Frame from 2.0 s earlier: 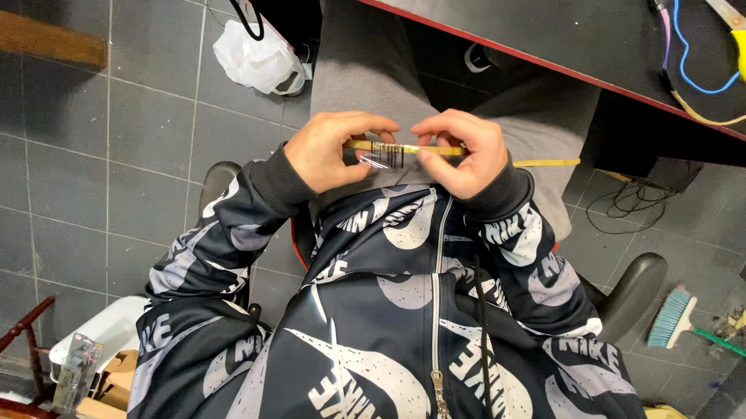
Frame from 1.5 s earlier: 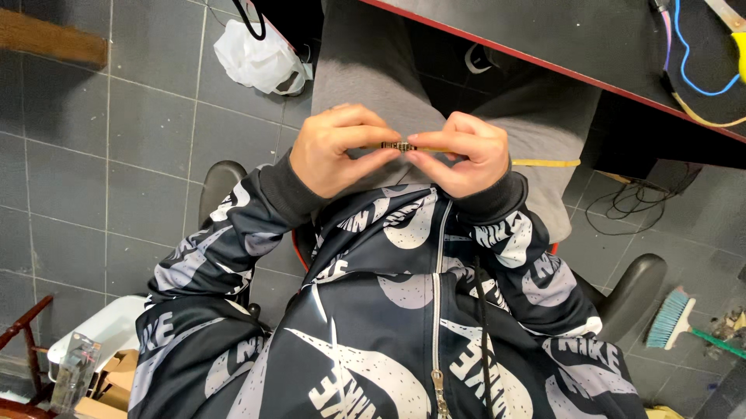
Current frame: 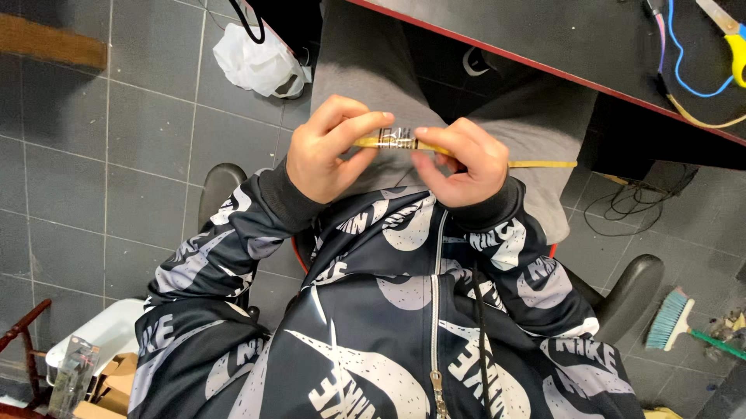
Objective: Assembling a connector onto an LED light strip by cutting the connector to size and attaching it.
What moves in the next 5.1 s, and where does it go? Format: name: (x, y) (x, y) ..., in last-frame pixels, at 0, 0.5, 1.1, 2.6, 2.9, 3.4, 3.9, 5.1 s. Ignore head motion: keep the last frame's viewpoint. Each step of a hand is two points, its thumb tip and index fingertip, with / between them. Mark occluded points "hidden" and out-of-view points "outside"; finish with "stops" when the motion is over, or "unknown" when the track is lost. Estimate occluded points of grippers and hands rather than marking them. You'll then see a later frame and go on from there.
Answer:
yellow flat LED strip: (427, 147) (426, 152) (428, 168) (432, 164) (422, 164) (405, 167) (407, 167) (429, 169)
left hand: (381, 133)/(393, 120) (382, 144)/(382, 97) (397, 174)/(389, 99) (392, 166)/(395, 165) (388, 163)/(393, 163) (388, 165)/(394, 167) (388, 169)/(394, 171) (395, 182)/(394, 184)
right hand: (409, 147)/(414, 133) (411, 160)/(413, 115) (401, 178)/(401, 153) (401, 173)/(405, 157) (405, 166)/(406, 156) (415, 164)/(413, 168) (418, 169)/(417, 181) (404, 165)/(406, 172)

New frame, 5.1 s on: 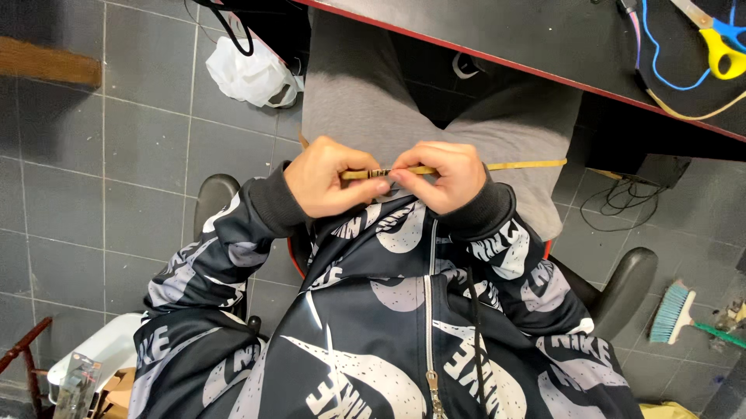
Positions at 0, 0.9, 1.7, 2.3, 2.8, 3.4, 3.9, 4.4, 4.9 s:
yellow flat LED strip: (417, 170) (419, 163) (428, 170) (411, 165) (408, 164) (413, 164) (414, 149) (399, 139) (386, 129)
left hand: (384, 184)/(383, 186) (376, 165)/(390, 157) (384, 181)/(401, 166) (377, 166)/(391, 164) (368, 148)/(380, 160) (379, 167)/(379, 180) (341, 147)/(350, 154) (314, 135)/(318, 129) (274, 106)/(275, 112)
right hand: (393, 167)/(395, 174) (397, 167)/(390, 165) (400, 171)/(398, 173) (410, 165)/(403, 161) (412, 164)/(408, 159) (401, 168)/(398, 164) (432, 150)/(433, 142) (459, 146)/(461, 136) (484, 150)/(490, 148)

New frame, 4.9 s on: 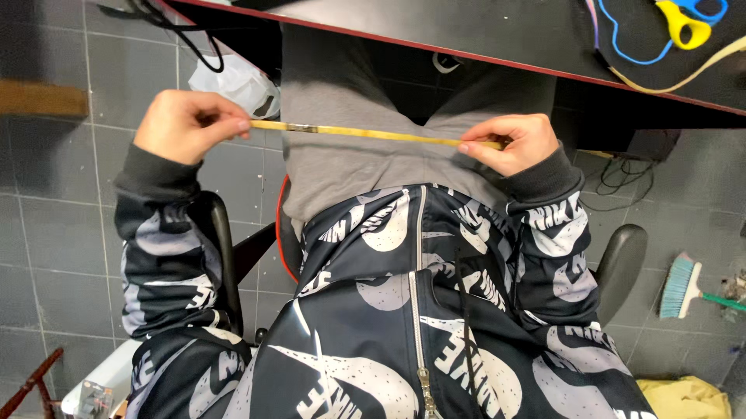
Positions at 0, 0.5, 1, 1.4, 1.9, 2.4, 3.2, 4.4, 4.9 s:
yellow flat LED strip: (359, 133) (357, 137) (361, 138) (422, 173) (392, 145) (410, 169) (383, 140) (389, 187) (386, 161)
left hand: (246, 121)/(248, 126) (216, 119)/(214, 129) (236, 124)/(237, 117) (408, 186)/(416, 186) (310, 130)/(317, 153) (363, 157)/(364, 169) (290, 114)/(298, 136) (373, 174)/(370, 187) (347, 154)/(340, 173)
right hand: (459, 144)/(465, 141) (478, 148)/(482, 144) (490, 155)/(487, 150) (440, 168)/(439, 163) (478, 153)/(476, 154) (451, 174)/(452, 175) (471, 151)/(471, 156) (410, 169)/(408, 172) (429, 161)/(427, 164)

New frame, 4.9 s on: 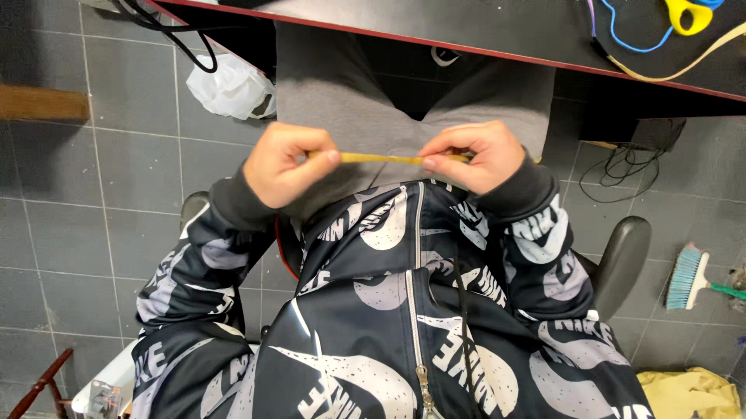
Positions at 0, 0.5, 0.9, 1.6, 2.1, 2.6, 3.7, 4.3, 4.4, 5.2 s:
yellow flat LED strip: (380, 158) (390, 128) (399, 166) (399, 138) (408, 142) (376, 160) (397, 144) (364, 150) (374, 175) (392, 147)
left hand: (340, 152)/(334, 171) (310, 121)/(315, 143) (357, 152)/(366, 163) (341, 162)/(365, 139) (353, 168)/(359, 153) (356, 172)/(363, 149) (308, 193)/(341, 170) (349, 183)/(362, 182) (353, 186)/(366, 186) (296, 183)/(328, 185)
right hand: (424, 157)/(421, 160) (470, 152)/(468, 153) (435, 162)/(436, 165) (453, 123)/(452, 122) (458, 124)/(455, 121) (393, 154)/(390, 152) (481, 105)/(473, 101) (386, 175)/(372, 124) (368, 183)/(354, 175) (494, 96)/(484, 98)

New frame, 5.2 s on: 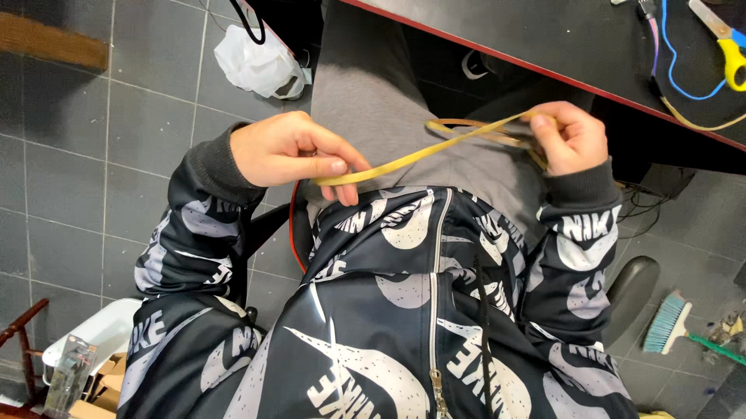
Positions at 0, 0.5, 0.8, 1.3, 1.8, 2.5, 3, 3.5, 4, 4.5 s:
yellow flat LED strip: (434, 149) (451, 139) (457, 132) (455, 123) (401, 166) (410, 153) (426, 163) (417, 173) (428, 157) (415, 173)
left hand: (344, 169)/(371, 176) (327, 163)/(358, 163) (303, 149)/(336, 151) (303, 159)/(339, 147) (364, 163)/(375, 170) (353, 138)/(362, 149) (393, 151)/(411, 153) (403, 169)/(411, 173) (379, 139)/(397, 140) (393, 168)/(423, 154)
right hand: (536, 117)/(526, 117) (583, 108)/(582, 107) (622, 111)/(610, 118) (605, 121)/(596, 125) (419, 167)/(398, 155) (463, 164)/(458, 172) (451, 167)/(446, 169) (423, 173)/(418, 172) (469, 163)/(466, 171) (431, 175)/(424, 179)

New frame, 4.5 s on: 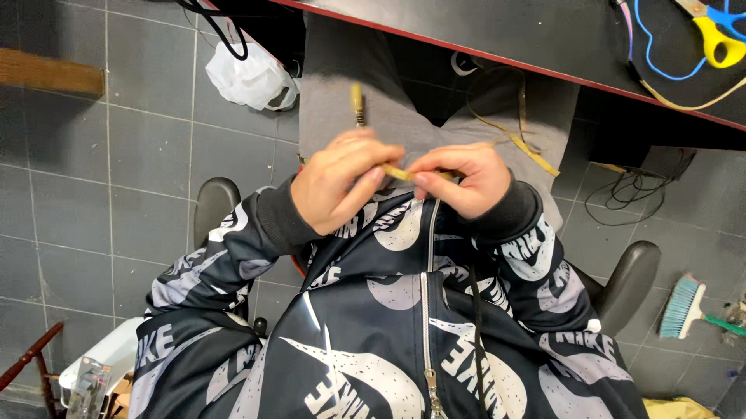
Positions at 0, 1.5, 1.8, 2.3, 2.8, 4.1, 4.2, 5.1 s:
yellow flat LED strip: (397, 173) (400, 166) (397, 176) (409, 147) (399, 174) (418, 160) (417, 165) (404, 178)
left hand: (375, 171)/(404, 155) (375, 153)/(387, 147) (386, 166)/(394, 171) (352, 134)/(367, 147) (388, 167)/(395, 173) (375, 157)/(382, 160) (386, 160)/(394, 161) (396, 185)/(400, 180)
right hand: (414, 175)/(408, 179) (423, 170)/(420, 173) (404, 174)/(399, 179) (465, 151)/(463, 151) (401, 174)/(397, 173) (459, 161)/(462, 159) (452, 165)/(454, 163) (413, 168)/(415, 168)

